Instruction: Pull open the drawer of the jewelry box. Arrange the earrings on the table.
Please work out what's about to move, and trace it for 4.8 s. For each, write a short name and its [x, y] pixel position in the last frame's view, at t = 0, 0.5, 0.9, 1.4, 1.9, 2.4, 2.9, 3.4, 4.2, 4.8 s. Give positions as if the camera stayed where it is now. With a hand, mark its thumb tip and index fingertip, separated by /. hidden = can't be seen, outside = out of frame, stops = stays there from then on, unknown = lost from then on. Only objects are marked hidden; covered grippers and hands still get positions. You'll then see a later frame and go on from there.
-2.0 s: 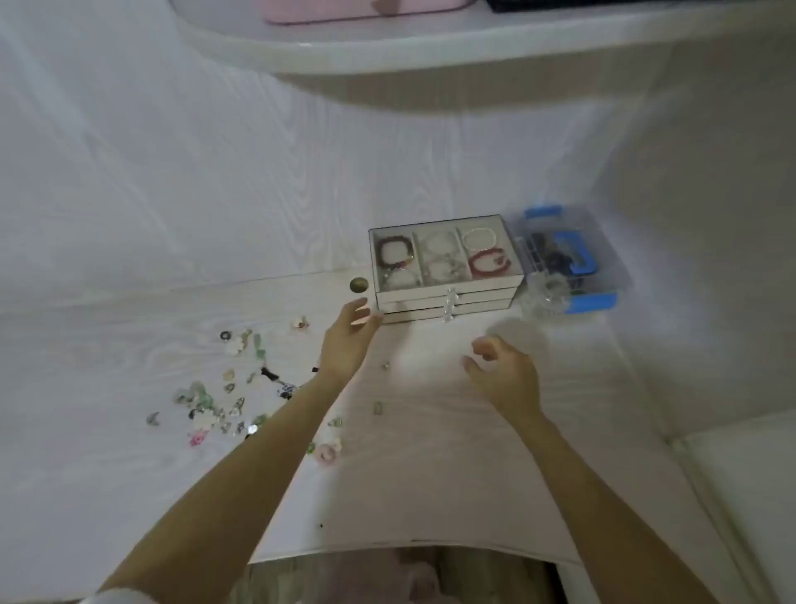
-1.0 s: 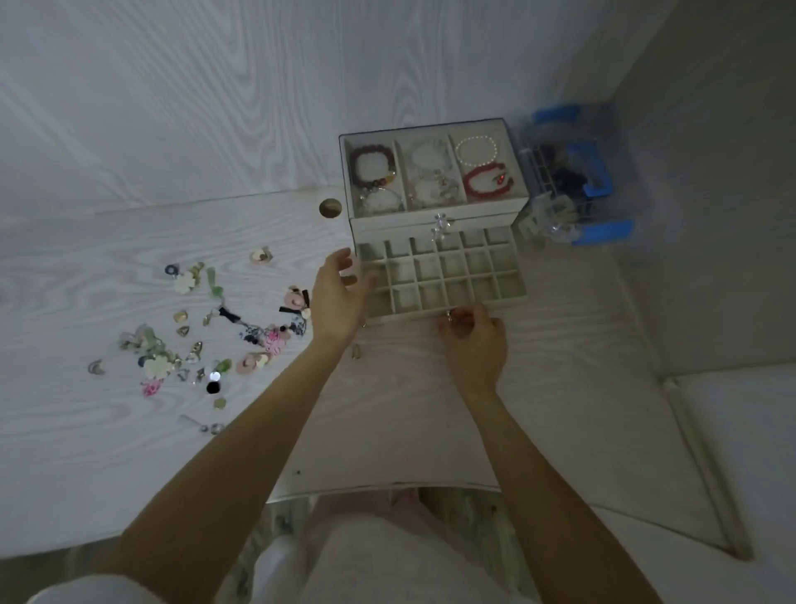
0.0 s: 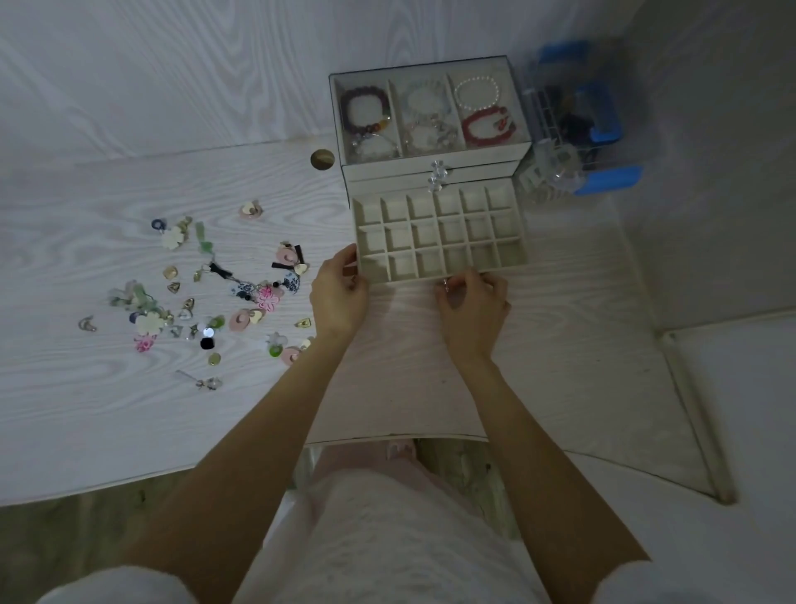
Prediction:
pink ring earring with gold heart: [292, 354] [292, 354] hidden hidden hidden [254, 372] [261, 368] [253, 354] [376, 327] [384, 326]
pink ring earring with gold heart: [289, 255] [289, 255] [289, 255] [289, 255] [283, 257] [295, 294] [310, 308] [287, 285] [403, 327] [404, 327]
black ribbon earring with patterned bow: [289, 276] [289, 276] [289, 276] [289, 276] [289, 276] [280, 300] [310, 328] [287, 295] stops
bright pink flower earring: [267, 296] [267, 296] [267, 296] [267, 296] [267, 296] [267, 296] [291, 314] [282, 304] stops
left hand: [360, 274]/[363, 247] [357, 278]/[358, 246] [299, 312]/[301, 294] [290, 367]/[277, 345] [254, 367]/[249, 365] [258, 372]/[253, 367] [265, 364]/[261, 368] [257, 350]/[250, 346] [361, 355]/[360, 322] [339, 357]/[345, 339]
right hand: [440, 284]/[449, 287] [440, 284]/[448, 287] [415, 319]/[421, 305] [296, 340]/[283, 329] [278, 255]/[268, 246] [290, 294]/[284, 297] [299, 313]/[300, 307] [289, 282]/[264, 278] [406, 341]/[399, 310] [385, 332]/[375, 312]

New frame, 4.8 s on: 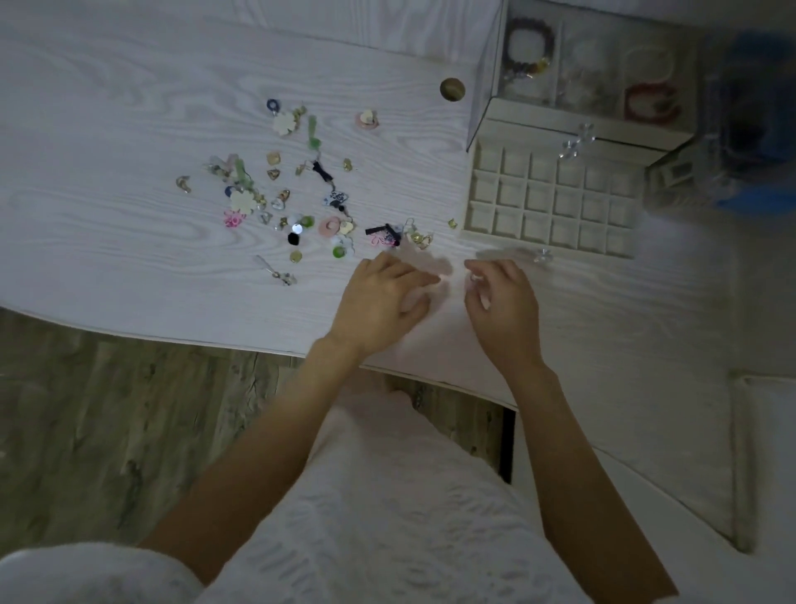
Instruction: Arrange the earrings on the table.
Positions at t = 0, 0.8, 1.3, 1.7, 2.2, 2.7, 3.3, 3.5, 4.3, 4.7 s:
pink double-hoop earring with gold heart: [332, 227] [324, 221] [320, 218] [322, 215] [449, 310] [434, 310] stops
pink double-hoop earring with gold heart: [367, 120] [365, 115] [367, 152] [416, 175] [475, 312] [446, 309] [430, 302] stops
black ribbon earring with patterned bow: [388, 233] [388, 233] [388, 233] [388, 233] [388, 233] [388, 233] [388, 233] [388, 233] [382, 211] [384, 211]
left hand: [426, 292]/[431, 277] [310, 227]/[311, 231] [305, 213]/[311, 216] [322, 209]/[327, 209] [438, 312]/[443, 292] [414, 330]/[431, 289] [335, 267]/[324, 243] [354, 254]/[342, 231] [334, 207]/[339, 194] [330, 200]/[327, 199]
right hand: [474, 282]/[469, 260] [366, 118]/[356, 108] [361, 150]/[360, 138] [389, 166]/[398, 166] [468, 309]/[475, 305] [440, 321]/[441, 298] [416, 246]/[404, 224] [395, 209]/[394, 180] [401, 209]/[392, 193] [396, 219]/[394, 201]

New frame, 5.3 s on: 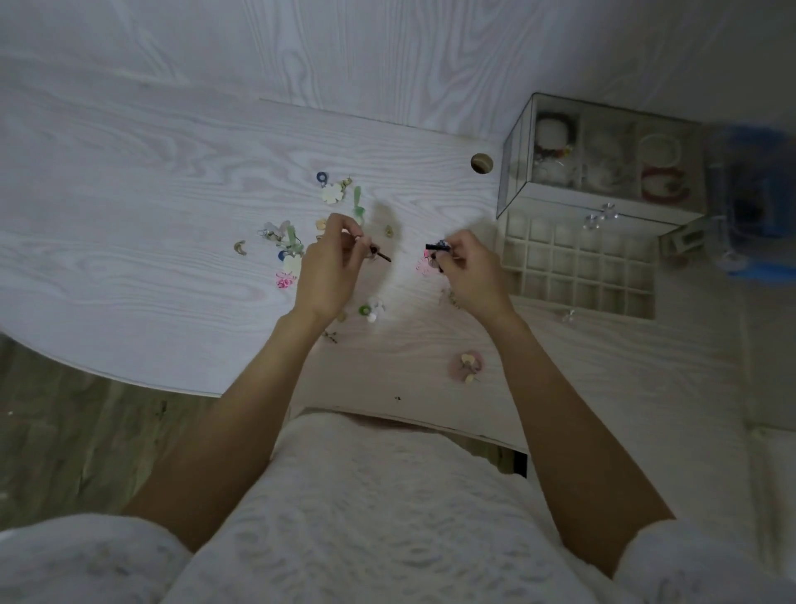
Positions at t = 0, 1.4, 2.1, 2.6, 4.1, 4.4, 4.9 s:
black ribbon earring with patterned bow: [374, 252] [418, 346] [440, 363] [419, 368] stops
black ribbon earring with patterned bow: [439, 252] [434, 350] [453, 363] [431, 369] stops
green bead earring with white petals: [369, 311] [369, 311] [369, 311] [369, 311] [398, 293] [468, 322] [567, 395]
green bead earring with white petals: [348, 289] [348, 289] [348, 289] [348, 289] [370, 278] [444, 323] [496, 356]
left hand: [365, 234]/[360, 236] [419, 356]/[414, 328] [440, 373]/[442, 347] [418, 378]/[414, 345] [373, 282]/[364, 278] [442, 306]/[436, 311] [543, 408]/[555, 373]
right hand: [441, 249]/[439, 249] [444, 356]/[431, 331] [456, 374]/[445, 345] [434, 379]/[421, 351] [398, 296]/[395, 289] [469, 325]/[465, 315] [566, 395]/[564, 381]

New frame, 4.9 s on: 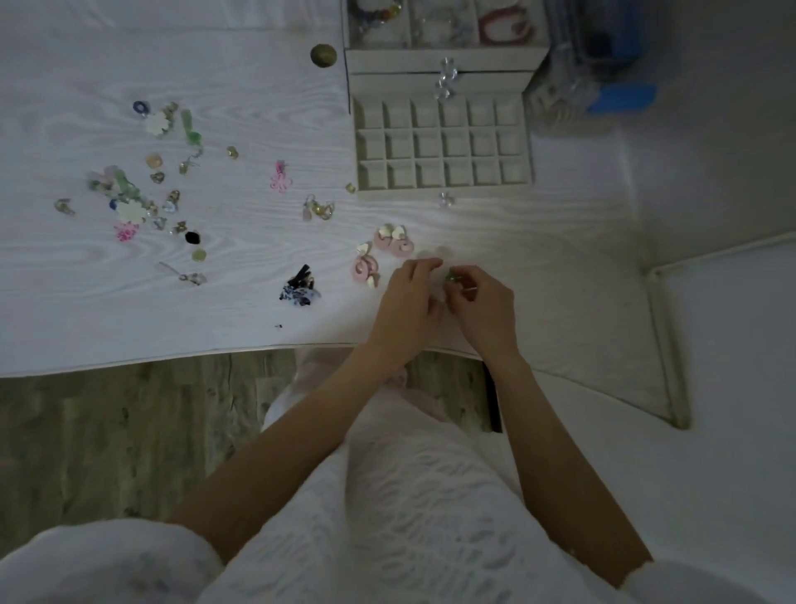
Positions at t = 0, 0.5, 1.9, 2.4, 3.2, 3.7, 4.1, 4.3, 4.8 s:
green bead earring with white petals: [363, 255] [426, 277] hidden [433, 281] stops
pale crystal dangle earring: hidden hidden [310, 211] [241, 226] [213, 217] [214, 213] [213, 220] stops
pale crystal dangle earring: [99, 182] [99, 182] [99, 182] [99, 182] [105, 171] [108, 160] [138, 181] [152, 190] [146, 203]
left hand: [428, 299]/[436, 262] [412, 301]/[418, 261] [270, 230]/[268, 223] [157, 232]/[154, 218] [119, 174]/[114, 179] [105, 154]/[110, 159] [135, 184]/[126, 164] [151, 197]/[146, 176] [144, 201]/[135, 186]
right hand: [450, 281]/[449, 269] [460, 296]/[453, 260] [327, 213]/[321, 207] [260, 231]/[264, 230] [238, 223]/[243, 220] [237, 221]/[243, 220] [235, 222]/[233, 211] [182, 203]/[166, 170] [207, 195]/[202, 193]

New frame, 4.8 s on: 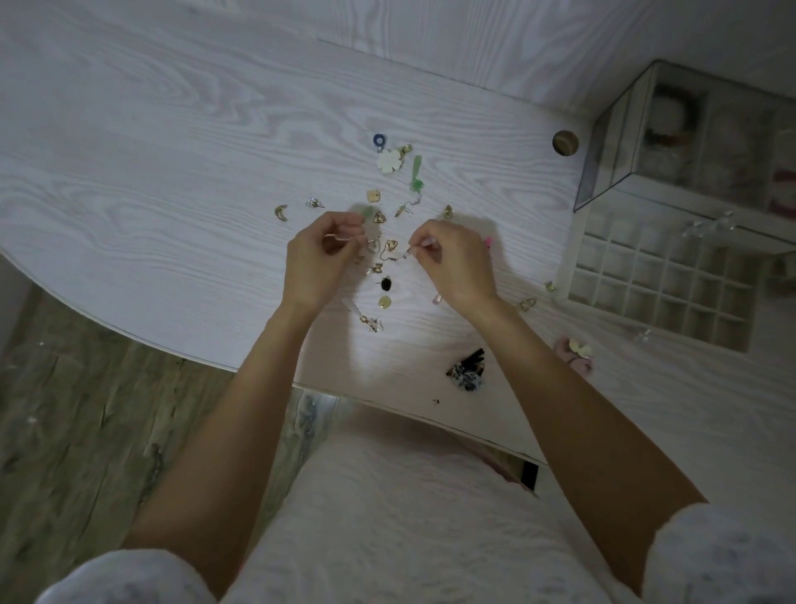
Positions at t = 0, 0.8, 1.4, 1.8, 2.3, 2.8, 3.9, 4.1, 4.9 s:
pale crystal dangle earring: [438, 299] [461, 302] [627, 373] [656, 384] [645, 377] [643, 376] [629, 370] stops
pale crystal dangle earring: [363, 242] [441, 294] [585, 362] [625, 369] stops
bright pink flower earring: [488, 243] [488, 243] [488, 243] [488, 243] [488, 243] [488, 243] [453, 272] [452, 275] [629, 439]
bright pink flower earring: [326, 255] [326, 255] [326, 255] [326, 255] [326, 255] [326, 255] [324, 260] [317, 262] [576, 424]
left hand: [362, 239]/[361, 222] [433, 298]/[435, 294] [582, 363]/[582, 359] [616, 373]/[626, 349] [624, 378]/[630, 353] [619, 374]/[623, 352] [338, 258]/[321, 243] [330, 254]/[323, 252] [577, 425]/[578, 421]
right hand: [415, 248]/[411, 245] [455, 300]/[454, 300] [612, 362]/[607, 351] [646, 383]/[643, 369] [636, 382]/[634, 360] [641, 380]/[636, 358] [450, 270]/[448, 258] [448, 273]/[445, 263] [615, 431]/[615, 418]

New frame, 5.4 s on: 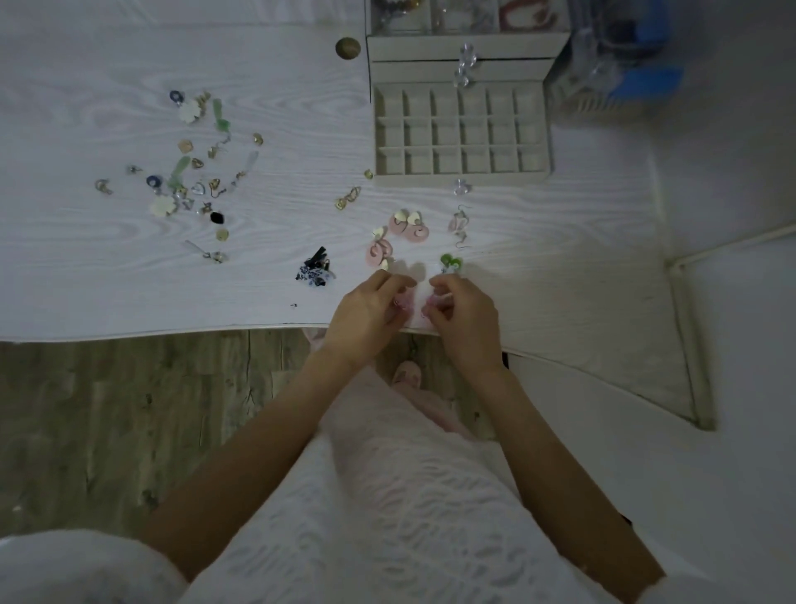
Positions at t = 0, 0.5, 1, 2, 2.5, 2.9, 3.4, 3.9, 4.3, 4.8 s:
bright pink flower earring: [433, 303] [422, 300] [399, 297] [382, 286] [382, 286] hidden hidden hidden hidden hidden
long pale green leaf earring: [220, 116] [220, 116] [220, 116] [218, 119] [218, 115] [277, 171] [309, 204] [316, 212] [317, 212] [303, 205]
long pale green leaf earring: [179, 171] [179, 171] [179, 171] [172, 162] [138, 138] [246, 174] [291, 217] [304, 214] [304, 218] [295, 213]
left hand: [402, 313]/[409, 287] [395, 310]/[401, 293] [361, 285]/[367, 276] [173, 160]/[171, 155] [135, 136]/[145, 145] [243, 179]/[249, 172] [269, 236]/[275, 194] [310, 223]/[302, 196] [301, 238]/[296, 209] [253, 214]/[250, 201]
right hand: [427, 304]/[429, 283] [427, 307]/[423, 291] [396, 280]/[393, 268] [214, 123]/[215, 115] [219, 115]/[214, 103] [280, 170]/[274, 165] [328, 205]/[312, 184] [324, 211]/[312, 194] [335, 214]/[320, 199] [305, 194]/[293, 186]

